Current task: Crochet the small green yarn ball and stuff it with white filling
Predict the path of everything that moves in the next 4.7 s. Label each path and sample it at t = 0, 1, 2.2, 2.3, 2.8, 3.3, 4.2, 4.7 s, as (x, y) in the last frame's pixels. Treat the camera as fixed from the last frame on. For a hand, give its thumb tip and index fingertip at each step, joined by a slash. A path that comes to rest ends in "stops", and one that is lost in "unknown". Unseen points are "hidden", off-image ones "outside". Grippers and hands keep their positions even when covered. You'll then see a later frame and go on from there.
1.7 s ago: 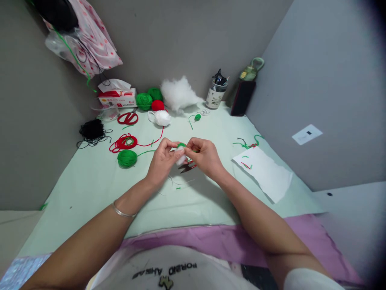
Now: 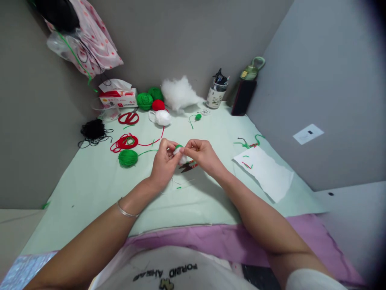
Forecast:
small green crocheted piece: (179, 149) (183, 145) (176, 143) (176, 143) (179, 144) (174, 143) (177, 143) (168, 140)
small wad of white filling: (183, 159) (181, 155) (178, 151) (177, 151) (180, 154) (172, 151) (178, 152) (169, 148)
yellow crochet hook: hidden hidden hidden hidden (193, 146) (193, 152) (193, 163) (196, 151)
left hand: (187, 152)/(173, 151) (180, 143)/(176, 149) (179, 145)/(181, 144) (179, 145)/(181, 141) (184, 146)/(184, 140) (176, 144)/(177, 142) (182, 146)/(182, 140) (174, 142)/(169, 137)
right hand: (177, 149)/(189, 154) (184, 152)/(191, 154) (177, 147)/(182, 159) (176, 146)/(182, 158) (178, 149)/(191, 155) (173, 152)/(179, 161) (179, 147)/(183, 156) (191, 134)/(186, 136)

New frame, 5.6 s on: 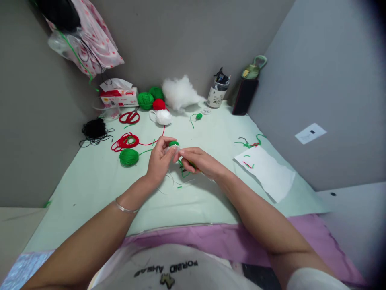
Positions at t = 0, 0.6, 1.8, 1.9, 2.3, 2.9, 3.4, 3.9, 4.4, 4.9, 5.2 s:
small green crocheted piece: (174, 144) (176, 145) (173, 144) (174, 144) (176, 144) (174, 145) (175, 146) (178, 145) (179, 148) (167, 139) (159, 135)
small wad of white filling: (174, 151) (174, 151) (168, 149) (168, 149) (171, 149) (168, 150) (170, 152) (171, 151) (172, 151) (166, 145) (157, 141)
yellow crochet hook: (193, 164) (196, 164) (196, 164) (200, 164) (199, 163) (198, 165) (200, 164) (199, 168) (197, 166) (195, 164) (216, 143)
left hand: (178, 147)/(175, 142) (179, 147)/(176, 142) (175, 146)/(176, 144) (175, 146)/(176, 144) (177, 146)/(179, 143) (175, 149)/(175, 145) (176, 151)/(178, 144) (178, 148)/(180, 146) (180, 149)/(182, 150) (170, 140)/(171, 138) (159, 135)/(161, 135)
right hand: (179, 151)/(174, 162) (181, 154)/(178, 165) (179, 151)/(177, 159) (180, 151)/(177, 157) (182, 151)/(178, 160) (180, 151)/(175, 161) (181, 152)/(179, 160) (181, 151)/(181, 159) (180, 155)/(183, 163) (183, 153)/(181, 166) (210, 128)/(206, 136)

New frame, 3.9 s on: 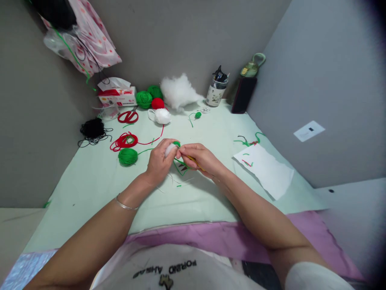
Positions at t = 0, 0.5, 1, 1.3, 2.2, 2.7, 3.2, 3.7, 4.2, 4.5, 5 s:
small green crocheted piece: (177, 144) (178, 147) (166, 137) (158, 134) (174, 140) (178, 143) stops
small wad of white filling: (170, 150) (171, 150) (165, 144) (156, 140) (174, 149) (178, 153) (180, 156) (179, 155) stops
yellow crochet hook: (198, 166) (197, 164) (195, 162) (216, 141) (218, 143) stops
left hand: (176, 147)/(179, 145) (179, 148)/(181, 148) (169, 139)/(170, 137) (158, 134)/(160, 134) (177, 144)/(176, 139) (180, 146)/(179, 142) (184, 148)/(178, 144) (180, 146)/(177, 146) (181, 145)/(173, 146) (181, 144)/(175, 146) (184, 145)/(173, 146)
right hand: (180, 149)/(180, 158) (179, 154)/(182, 162) (181, 152)/(180, 164) (209, 126)/(205, 135) (188, 136)/(193, 138) (182, 146)/(187, 152) (183, 147)/(187, 153) (183, 148)/(190, 156) (183, 151)/(185, 158) (180, 148)/(188, 155) (185, 150)/(185, 158)

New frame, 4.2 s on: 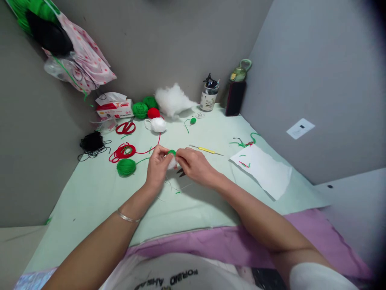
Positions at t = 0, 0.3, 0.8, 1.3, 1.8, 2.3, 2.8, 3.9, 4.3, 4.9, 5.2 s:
small green crocheted piece: (173, 152) (175, 151) (173, 153) (178, 160) (175, 157) (171, 155) (168, 150) (175, 151) (173, 153) (174, 151) (171, 154)
small wad of white filling: (173, 163) (173, 163) (172, 163) (179, 152) (176, 157) (174, 161) (171, 156) (175, 156) (175, 157) (175, 160) (175, 163)
left hand: (176, 153)/(168, 154) (175, 152)/(170, 154) (178, 152)/(168, 154) (179, 151)/(172, 159) (181, 154)/(176, 151) (176, 158)/(173, 153) (172, 152)/(167, 149) (179, 153)/(172, 151) stops
right hand: (178, 158)/(180, 165) (175, 155)/(183, 161) (179, 158)/(180, 164) (183, 153)/(187, 156) (182, 154)/(185, 159) (178, 157)/(179, 163) (174, 155)/(178, 161) (178, 153)/(185, 160) (174, 158)/(174, 166) (176, 153)/(183, 159) (176, 158)/(179, 164)

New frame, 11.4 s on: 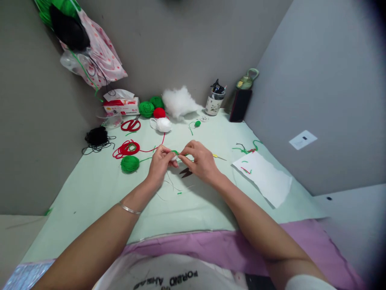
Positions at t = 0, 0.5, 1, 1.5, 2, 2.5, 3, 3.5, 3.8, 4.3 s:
small green crocheted piece: (175, 152) (178, 153) (180, 152) (179, 154) (180, 155) (180, 149) (174, 151) (166, 146) (169, 148) (170, 149)
small wad of white filling: (174, 158) (176, 158) (177, 157) (179, 156) (180, 154) (182, 153) (176, 155) (167, 150) (170, 152) (170, 153)
yellow crochet hook: (214, 155) (214, 155) (214, 155) (214, 155) (214, 155) (214, 155) (214, 155) (208, 152) (206, 151) (190, 151)
left hand: (178, 153)/(170, 153) (177, 153)/(174, 151) (181, 153)/(178, 153) (184, 154)/(178, 154) (181, 152)/(180, 153) (181, 151)/(179, 146) (181, 152)/(179, 149) (171, 147)/(171, 145) (174, 151)/(175, 148) (174, 151)/(175, 148)
right hand: (180, 156)/(182, 160) (181, 156)/(183, 155) (180, 154)/(186, 160) (182, 157)/(184, 163) (180, 160)/(183, 164) (181, 151)/(185, 157) (177, 160)/(176, 163) (201, 147)/(197, 145) (207, 152)/(203, 154) (191, 150)/(184, 152)

